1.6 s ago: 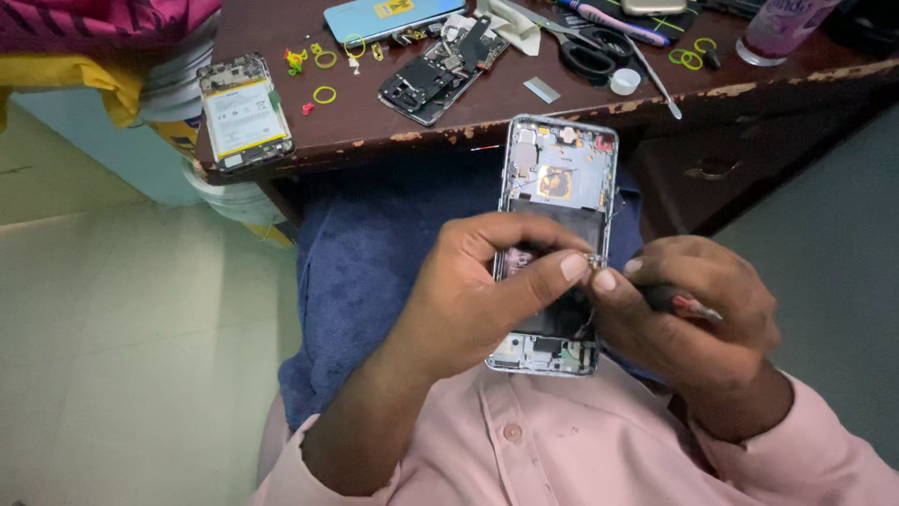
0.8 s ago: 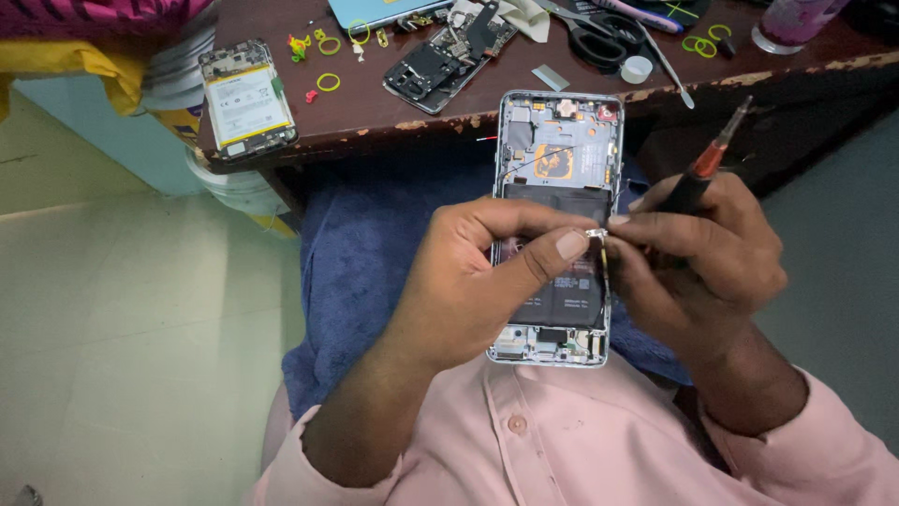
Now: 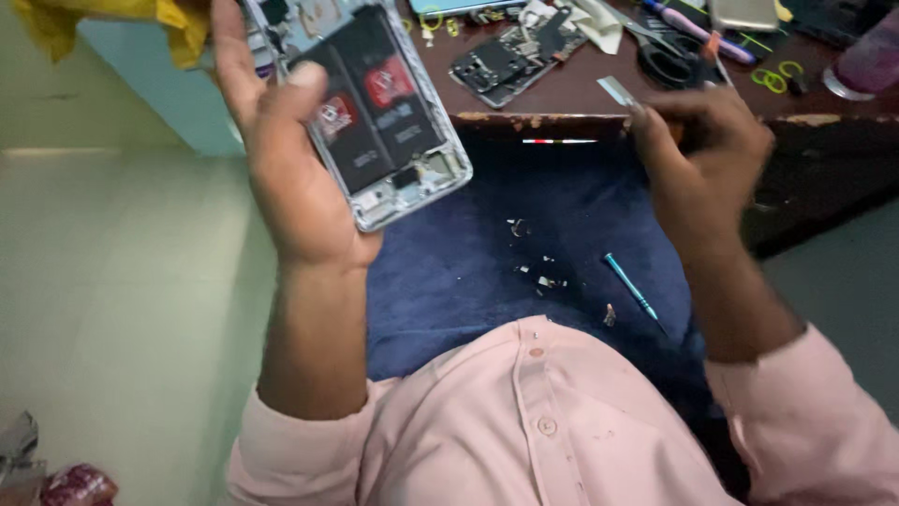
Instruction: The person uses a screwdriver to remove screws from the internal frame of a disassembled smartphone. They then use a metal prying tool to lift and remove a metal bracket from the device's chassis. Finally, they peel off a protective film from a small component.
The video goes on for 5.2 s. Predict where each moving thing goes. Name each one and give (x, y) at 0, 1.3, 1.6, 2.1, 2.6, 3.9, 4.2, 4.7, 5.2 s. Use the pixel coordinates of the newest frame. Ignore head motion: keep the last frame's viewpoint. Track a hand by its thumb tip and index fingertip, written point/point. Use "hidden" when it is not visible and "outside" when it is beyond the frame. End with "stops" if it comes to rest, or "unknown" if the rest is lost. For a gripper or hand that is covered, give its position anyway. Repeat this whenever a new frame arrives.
opened smartphone chassis with black battery: (354, 84) (449, 138) (454, 146) (498, 157) (556, 178) (496, 158) (483, 153) (493, 154) (496, 157)
black and orange screwdriver: (700, 91) (756, 189) (729, 212) (638, 288) (621, 285) (649, 277) (667, 269) (666, 262) (665, 261)
left hand: (317, 91)/outside (360, 125)/(473, 89) (348, 127)/(473, 88) (406, 158)/(518, 118) (502, 224)/(558, 133) (397, 143)/(528, 122) (385, 114)/(520, 102) (396, 110)/(532, 105) (398, 109)/(535, 108)
right hand: (643, 115)/(650, 112) (782, 198)/(750, 182) (743, 213)/(733, 195) (582, 245)/(591, 234) (569, 251)/(591, 240) (586, 258)/(589, 244) (602, 250)/(592, 249) (613, 249)/(600, 255) (613, 252)/(604, 254)

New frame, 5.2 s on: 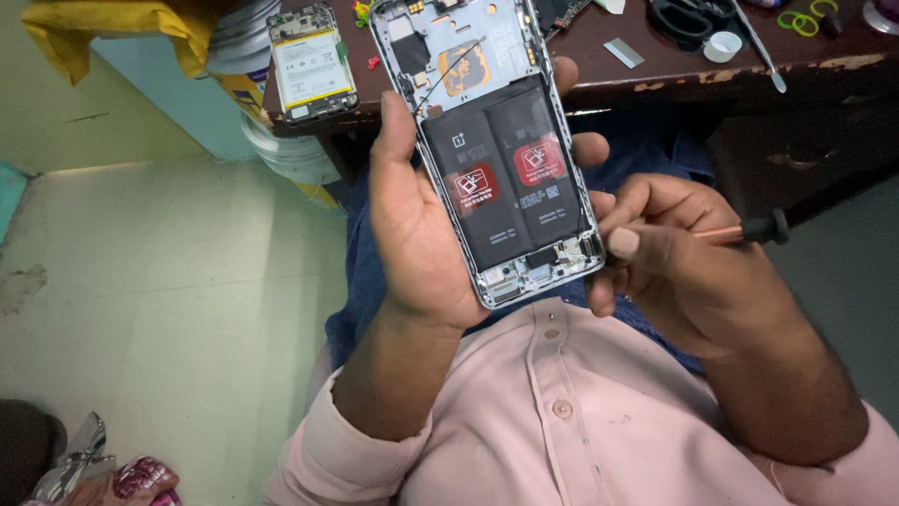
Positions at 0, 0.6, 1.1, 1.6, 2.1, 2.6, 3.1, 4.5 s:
opened smartphone chassis with black battery: (489, 141) (504, 141) (502, 138) (557, 172) (599, 192) (597, 198) (600, 201) (584, 208)
black and orange screwdriver: (681, 239) (663, 246) (648, 243) (767, 217) (861, 190) (779, 203) (772, 200) (730, 194)
left hand: (378, 98)/(527, 83) (390, 112)/(539, 100) (404, 108)/(535, 105) (454, 124)/(575, 121) (487, 110)/(613, 111) (482, 111)/(622, 136) (516, 127)/(632, 168) (515, 120)/(625, 160)
right hand: (624, 232)/(614, 235) (594, 241)/(600, 227) (585, 255)/(577, 249) (669, 188)/(665, 178) (784, 136)/(804, 90) (726, 176)/(791, 156) (716, 175)/(763, 160) (681, 175)/(712, 168)

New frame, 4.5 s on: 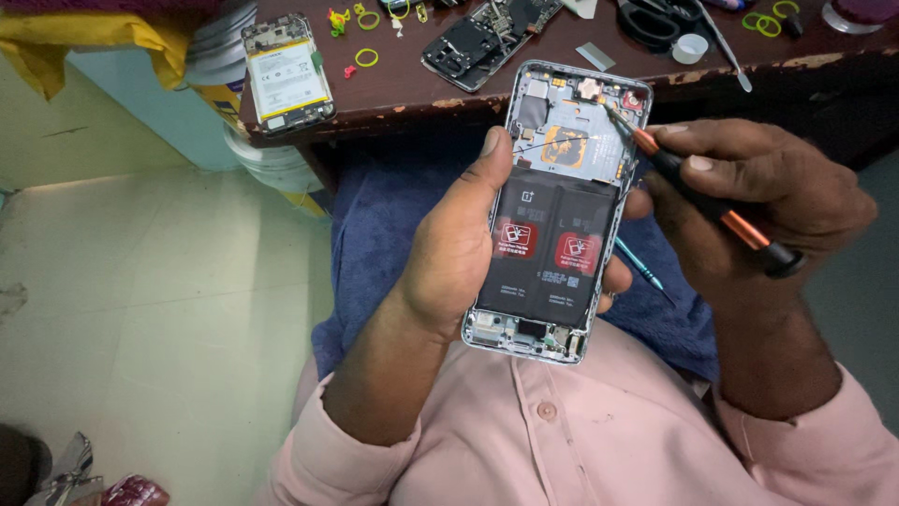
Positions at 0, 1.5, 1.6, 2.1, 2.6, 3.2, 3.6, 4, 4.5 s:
opened smartphone chassis with black battery: (556, 214) (555, 216) (553, 218) (560, 223) (570, 240) (578, 248) (580, 246) (580, 230) (563, 259)
black and orange screwdriver: (700, 195) (705, 199) (703, 199) (785, 207) (705, 208) (704, 212) (724, 203) (792, 194) (690, 225)
left hand: (484, 126)/(595, 164) (485, 123)/(595, 164) (488, 123)/(599, 158) (506, 135)/(608, 165) (543, 161)/(601, 183) (553, 163)/(631, 203) (553, 161)/(644, 201) (529, 144)/(624, 179) (492, 131)/(599, 168)
right hand: (652, 177)/(681, 171) (659, 179)/(695, 167) (654, 181)/(689, 169) (686, 152)/(702, 147) (627, 164)/(638, 144) (647, 180)/(651, 150) (657, 160)/(668, 147) (722, 167)/(758, 139) (630, 209)/(661, 189)

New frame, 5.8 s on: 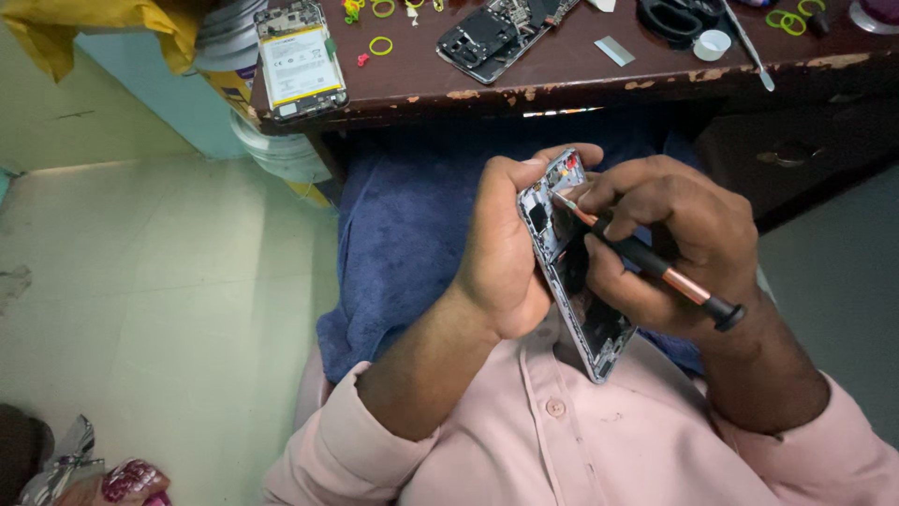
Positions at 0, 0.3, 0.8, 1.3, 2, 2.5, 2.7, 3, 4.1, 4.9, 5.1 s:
opened smartphone chassis with black battery: (576, 270) (575, 270) (550, 225) (553, 231) (543, 238) (556, 248) (556, 238) (558, 255) (623, 230) (526, 154) (529, 156)
black and orange screwdriver: (641, 256) (637, 258) (613, 279) (753, 182) (597, 41) stops
thin metal prying blade: (614, 51) (614, 51) (614, 51) (614, 51) (614, 51) (634, 114) (629, 147) (656, 140) (741, 136) (597, 267) (590, 264)
left hand: (526, 160)/(592, 154) (526, 152)/(589, 157) (526, 161)/(567, 147) (458, 144)/(532, 128) (438, 119)/(555, 123) (474, 130)/(576, 136) (464, 127)/(553, 130) (476, 147)/(574, 138) (571, 157)/(650, 213) (381, 101)/(540, 90) (397, 109)/(550, 133)
right hand: (594, 243)/(620, 231) (594, 241)/(620, 229) (556, 237)/(598, 242) (700, 120)/(734, 96) (600, 93)/(617, 63) (648, 108)/(656, 125) (650, 137)/(674, 132) (668, 143)/(661, 118) (763, 170)/(752, 171) (621, 264)/(605, 252) (616, 271)/(603, 250)

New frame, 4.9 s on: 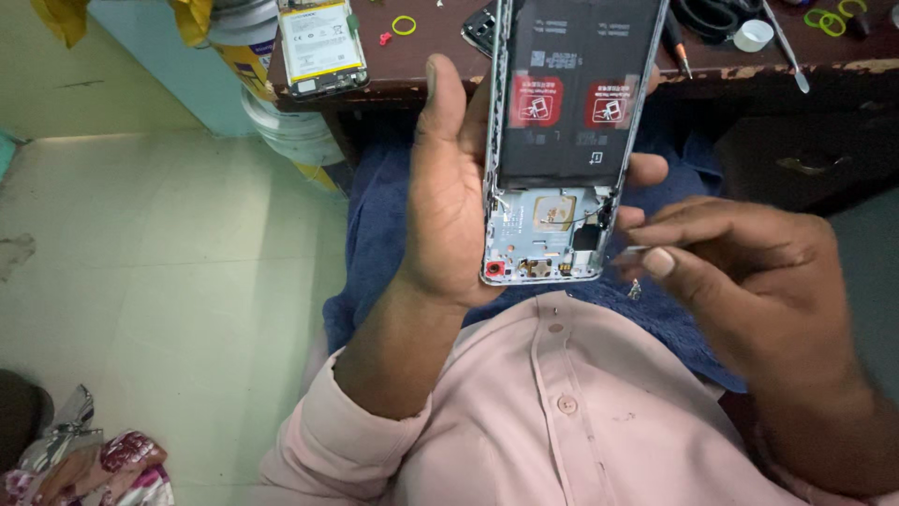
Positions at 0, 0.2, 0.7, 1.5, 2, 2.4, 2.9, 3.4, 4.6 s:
opened smartphone chassis with black battery: (567, 135) (572, 136) (581, 141) (594, 152) (590, 151) (587, 147) (586, 149) (587, 148) (598, 155)
thin metal prying blade: (635, 253) (627, 250) (595, 263) (591, 257) (583, 255) (584, 252) (582, 253) (580, 252) (594, 251)
left hand: (424, 70)/(587, 69) (440, 79)/(596, 113) (462, 91)/(602, 122) (489, 108)/(601, 113) (495, 104)/(600, 124) (500, 101)/(606, 126) (504, 103)/(605, 118) (505, 103)/(606, 125) (528, 110)/(610, 135)
right hand: (653, 255)/(637, 242) (646, 262)/(635, 240) (628, 274)/(631, 250) (608, 269)/(621, 249) (605, 261)/(607, 240) (604, 256)/(602, 239) (596, 251)/(598, 236) (594, 259)/(597, 240) (600, 270)/(598, 249)

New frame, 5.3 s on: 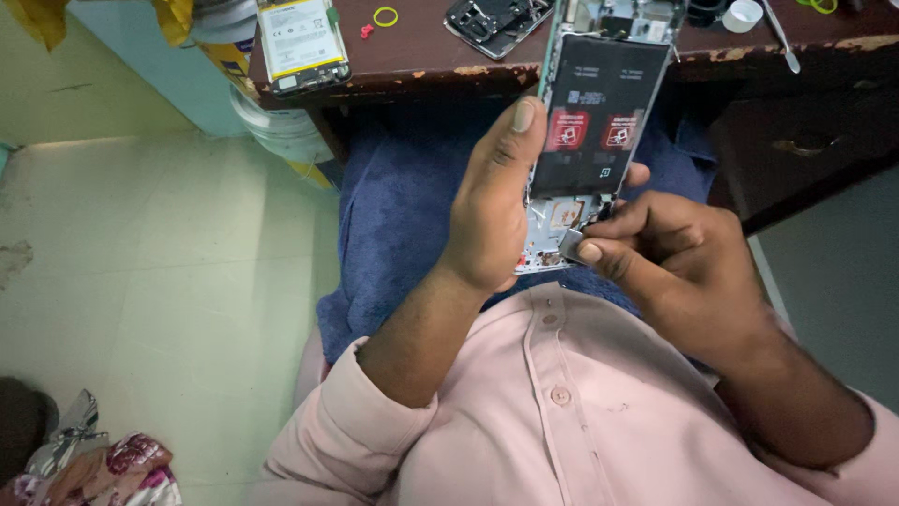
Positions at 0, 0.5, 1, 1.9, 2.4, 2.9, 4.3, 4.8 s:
opened smartphone chassis with black battery: (590, 143) (591, 147) (597, 154) (609, 155) (611, 158) (594, 147) (605, 145) (608, 147)
left hand: (517, 108)/(594, 121) (515, 118)/(596, 127) (532, 128)/(603, 139) (535, 136)/(613, 138) (540, 133)/(610, 152) (521, 119)/(601, 132) (553, 167)/(587, 98) (557, 171)/(590, 100)
right hand: (594, 252)/(592, 247) (592, 250)/(594, 248) (592, 251)/(594, 252) (588, 269)/(591, 250) (584, 272)/(595, 254) (589, 263)/(596, 243) (572, 250)/(574, 243) (572, 254)/(575, 247)

